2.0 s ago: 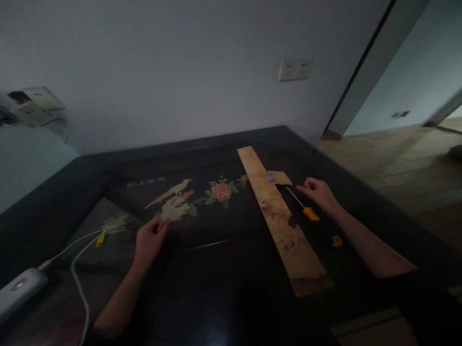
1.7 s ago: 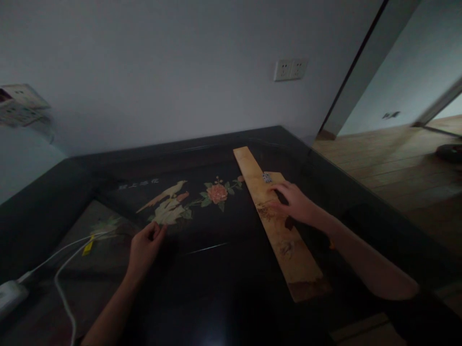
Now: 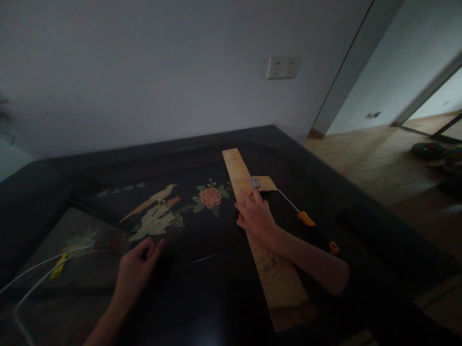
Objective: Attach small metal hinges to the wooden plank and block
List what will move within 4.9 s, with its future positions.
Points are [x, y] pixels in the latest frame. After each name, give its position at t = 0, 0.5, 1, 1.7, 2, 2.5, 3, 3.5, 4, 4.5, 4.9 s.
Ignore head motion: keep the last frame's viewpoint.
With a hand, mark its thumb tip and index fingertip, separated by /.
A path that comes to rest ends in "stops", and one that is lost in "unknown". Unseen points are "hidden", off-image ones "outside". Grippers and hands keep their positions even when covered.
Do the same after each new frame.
long wooden plank: [258, 227] [241, 238] [233, 239] [230, 232] stops
small wooden block with metal hinge: [264, 184] [250, 191] [245, 193] [239, 195] stops
left hand: [163, 242]/[148, 259] [164, 243]/[148, 260] [167, 242]/[153, 258] [239, 204]/[234, 186] [240, 204]/[234, 188] [241, 203]/[233, 189] [240, 203]/[234, 189] [240, 204]/[234, 188] [240, 203]/[234, 188] stops
right hand: [240, 215]/[237, 210] [223, 229]/[221, 223] [209, 239]/[210, 224] [237, 188]/[235, 188] [236, 189]/[234, 189] [235, 187]/[234, 189] [235, 187]/[234, 189] [235, 190]/[234, 191] [234, 186]/[236, 187] [231, 188]/[232, 187] [231, 189]/[232, 186]

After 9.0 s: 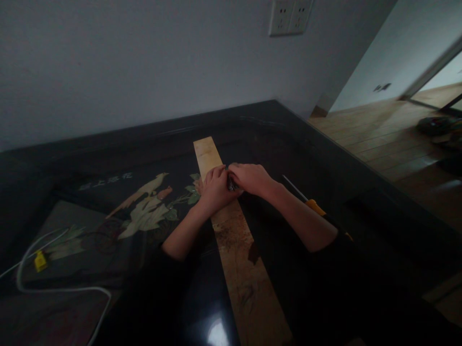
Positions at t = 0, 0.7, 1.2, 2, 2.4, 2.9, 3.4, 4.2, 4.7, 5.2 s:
left hand: [240, 190]/[231, 172] [240, 190]/[232, 173] [240, 191]/[233, 174] [234, 176]/[233, 161] [233, 179]/[237, 171] [233, 181]/[228, 177] [236, 189]/[232, 175] [240, 189]/[233, 179] stops
right hand: [231, 174]/[230, 173] [230, 172]/[232, 172] [232, 172]/[232, 170] [234, 165]/[235, 167] [224, 169]/[232, 176] [236, 181]/[240, 183] [234, 181]/[236, 184] [235, 183]/[233, 180] [234, 182]/[235, 181] [236, 183]/[232, 180]

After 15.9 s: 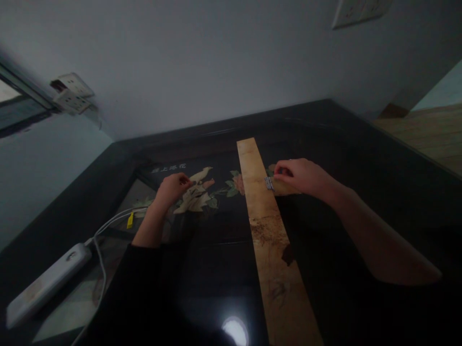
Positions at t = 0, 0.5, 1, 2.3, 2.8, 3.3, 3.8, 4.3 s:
left hand: [192, 184]/[190, 185] [260, 175]/[261, 175] [265, 180]/[266, 179] [268, 179]/[267, 178] [266, 178]/[262, 177] [269, 179]/[263, 181] [265, 180]/[262, 178] [266, 181]/[265, 176]
right hand: [276, 176]/[277, 178] [274, 183]/[271, 179] [269, 190]/[268, 178] stops

